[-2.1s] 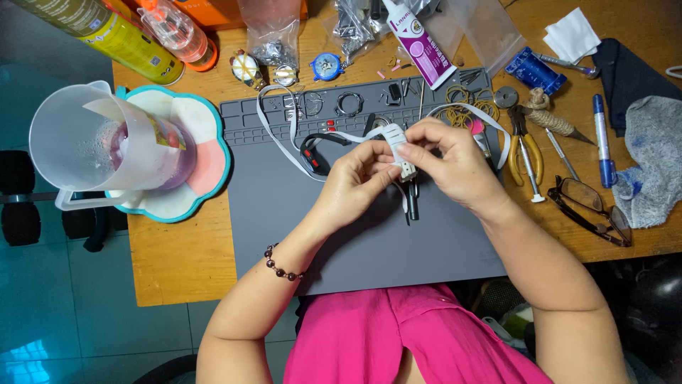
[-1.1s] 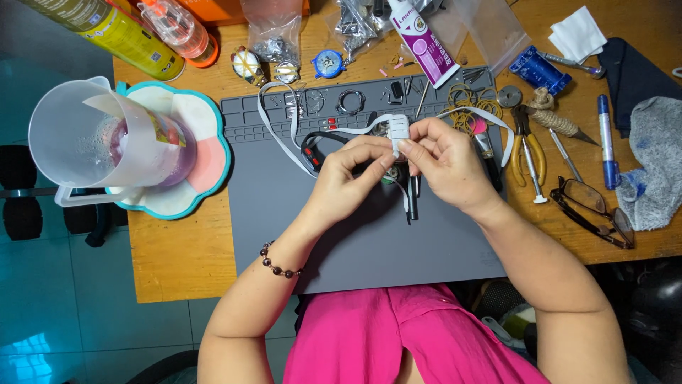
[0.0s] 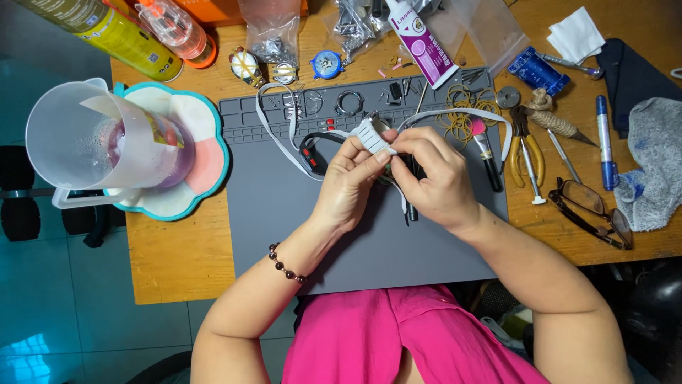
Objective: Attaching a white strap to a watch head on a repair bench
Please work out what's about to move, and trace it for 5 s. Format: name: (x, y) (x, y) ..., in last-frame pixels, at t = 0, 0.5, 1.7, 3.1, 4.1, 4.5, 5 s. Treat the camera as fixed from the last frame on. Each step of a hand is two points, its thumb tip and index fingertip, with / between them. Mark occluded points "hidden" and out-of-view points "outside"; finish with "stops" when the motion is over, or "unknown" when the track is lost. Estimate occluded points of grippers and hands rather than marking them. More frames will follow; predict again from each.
white link-band watch: (372, 138) (370, 136) (359, 127) (398, 139) (387, 146) (389, 143) (402, 132)
long flat white shoelace: (343, 134) (388, 154) (403, 139) (333, 133) (349, 132) (354, 131) (360, 125)
left hand: (388, 150)/(381, 141) (363, 146)/(383, 127) (364, 148)/(365, 137) (374, 145)/(383, 146) (392, 159)/(396, 142) (392, 161)/(395, 140) (392, 164)/(392, 158)
right hand: (396, 151)/(393, 147) (393, 155)/(397, 155) (591, 89)/(576, 99) (430, 126)/(430, 131) (404, 149)/(401, 154) (407, 135)/(404, 130) (401, 136)/(406, 146)

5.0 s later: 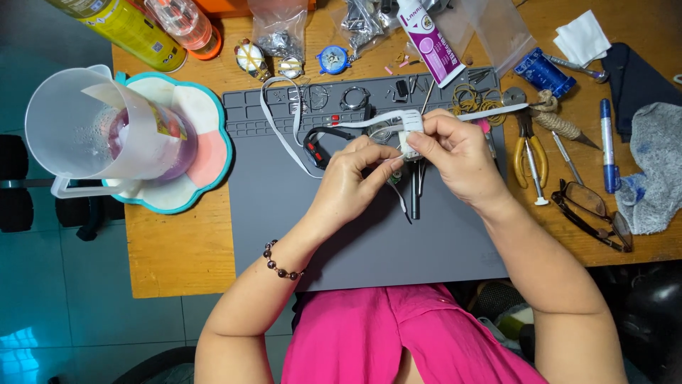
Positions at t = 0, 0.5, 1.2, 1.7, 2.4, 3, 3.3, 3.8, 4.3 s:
white link-band watch: (410, 131) (408, 129) (386, 136) (391, 141) (391, 139) (336, 109) (356, 117) (391, 138) (399, 147)
long flat white shoelace: (368, 123) (370, 121) (355, 132) (406, 154) (415, 159) (398, 117) (404, 114) (359, 130) (360, 133)
left hand: (399, 163)/(400, 156) (400, 158)/(406, 162) (401, 154)/(401, 142) (394, 148)/(402, 142) (392, 150)/(404, 151) (342, 126)/(343, 118) (363, 136)/(364, 129) (396, 154)/(400, 136) (398, 162)/(408, 140)
right hand: (409, 134)/(414, 145) (414, 133)/(409, 142) (395, 158)/(402, 145) (420, 153)/(415, 151) (431, 164)/(432, 147) (543, 122)/(543, 109) (546, 63)/(554, 48) (409, 149)/(405, 149) (399, 152)/(401, 153)

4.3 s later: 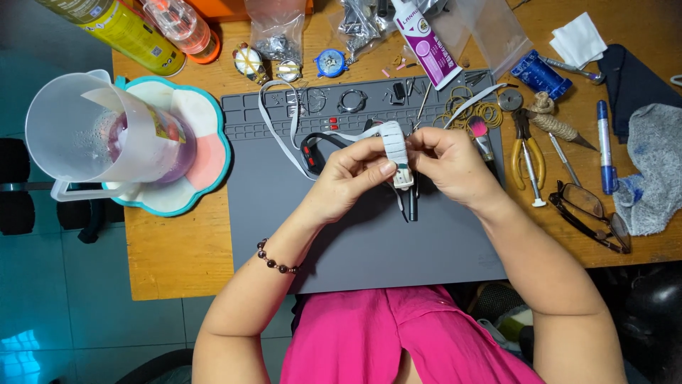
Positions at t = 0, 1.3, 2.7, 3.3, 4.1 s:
white link-band watch: (395, 150) (406, 135) (390, 142) (335, 121) (384, 153)
long flat white shoelace: (357, 137) (372, 131) (402, 158) (380, 130) (396, 156)
left hand: (394, 165)/(404, 143) (396, 162)/(401, 160) (391, 157)/(396, 153) (333, 127)/(340, 126) (380, 149)/(391, 148)
right hand: (396, 155)/(398, 156) (406, 142)/(404, 146) (409, 156)/(411, 144) (515, 129)/(505, 117) (404, 149)/(397, 152)

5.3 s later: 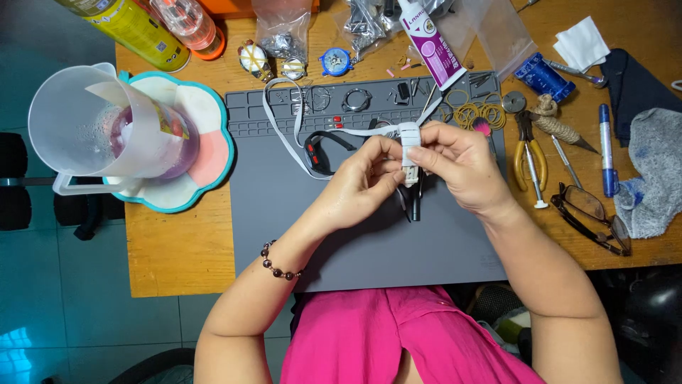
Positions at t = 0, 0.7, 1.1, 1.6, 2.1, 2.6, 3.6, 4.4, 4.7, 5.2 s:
white link-band watch: (410, 147) (413, 145) (416, 142) (391, 143) (388, 137) (391, 141) (357, 123) (403, 149) (400, 149) (405, 159)
long flat white shoelace: (371, 131) (383, 131) (375, 133) (351, 136) (349, 135) (349, 136) (400, 143) (406, 164) (405, 163) (350, 142)
left hand: (403, 175)/(407, 156) (401, 170)/(398, 169) (405, 170)/(408, 180) (406, 161)/(401, 159) (402, 151)/(403, 146) (404, 163)/(395, 158) (364, 140)/(356, 140) (407, 174)/(406, 152) (403, 166)/(405, 150) (400, 171)/(411, 151)
right hand: (407, 149)/(405, 148) (416, 149)/(412, 151) (418, 147)/(414, 147) (417, 149)/(419, 125) (403, 158)/(404, 160) (412, 164)/(410, 168) (481, 148)/(484, 130) (422, 157)/(412, 159) (416, 166)/(408, 172) (409, 158)/(406, 159)

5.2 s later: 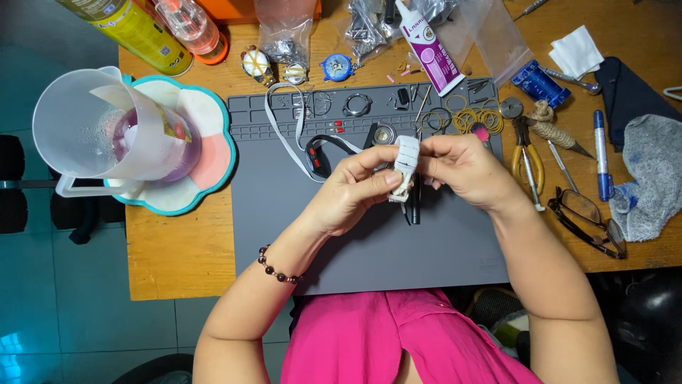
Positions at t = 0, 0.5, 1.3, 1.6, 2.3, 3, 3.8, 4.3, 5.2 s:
white link-band watch: (405, 162) (399, 141) (415, 152) (415, 145) (408, 137) (408, 141) (408, 146) (403, 149) (400, 140)
long flat white shoelace: (352, 145) (416, 177) (386, 142) (394, 137) (372, 132) (371, 135) (374, 135) (373, 136) (364, 113)
left hand: (400, 174)/(411, 154) (401, 162)/(404, 138) (400, 174)/(407, 169) (401, 170)/(394, 171) (410, 172)/(412, 164) (409, 166)/(408, 162) (406, 162)/(415, 158) (392, 157)/(404, 153) (401, 164)/(407, 156)
right hand: (409, 161)/(406, 163) (420, 143)/(419, 136) (422, 154)/(422, 156) (420, 151)/(422, 153) (417, 147)/(411, 142) (412, 152)/(412, 143) (420, 158)/(413, 165) (419, 156)/(416, 164) (411, 158)/(409, 142)

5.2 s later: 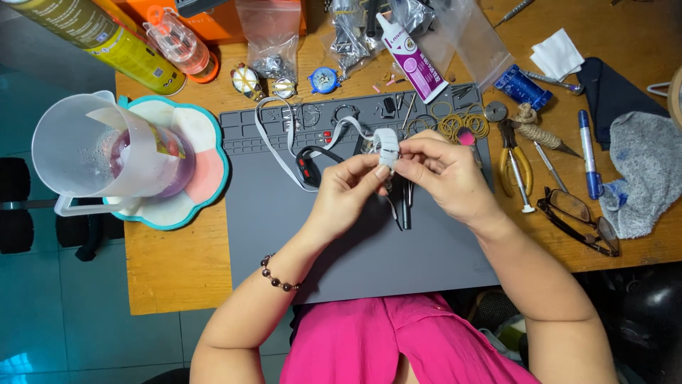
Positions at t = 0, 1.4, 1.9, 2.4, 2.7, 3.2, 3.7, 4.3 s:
white link-band watch: (386, 146) (391, 151) (394, 156) (387, 149) (370, 143) (373, 151) (361, 150) (384, 170)
long flat white shoelace: (350, 122) (362, 139) (383, 202) (359, 146) (390, 164) (388, 170) (391, 157) (401, 160)
left hand: (388, 169)/(394, 161) (379, 174)/(375, 179) (387, 175)/(386, 168) (390, 172)/(391, 166) (383, 161)/(380, 159) (385, 173)/(388, 159) (363, 157)/(372, 145) (387, 174)/(395, 164)
right hand: (397, 163)/(395, 148) (401, 156)/(397, 152) (400, 159)/(398, 156) (394, 158)/(391, 158) (389, 166)/(390, 163) (395, 166)/(388, 170) (416, 154)/(409, 155) (419, 148)/(417, 137)

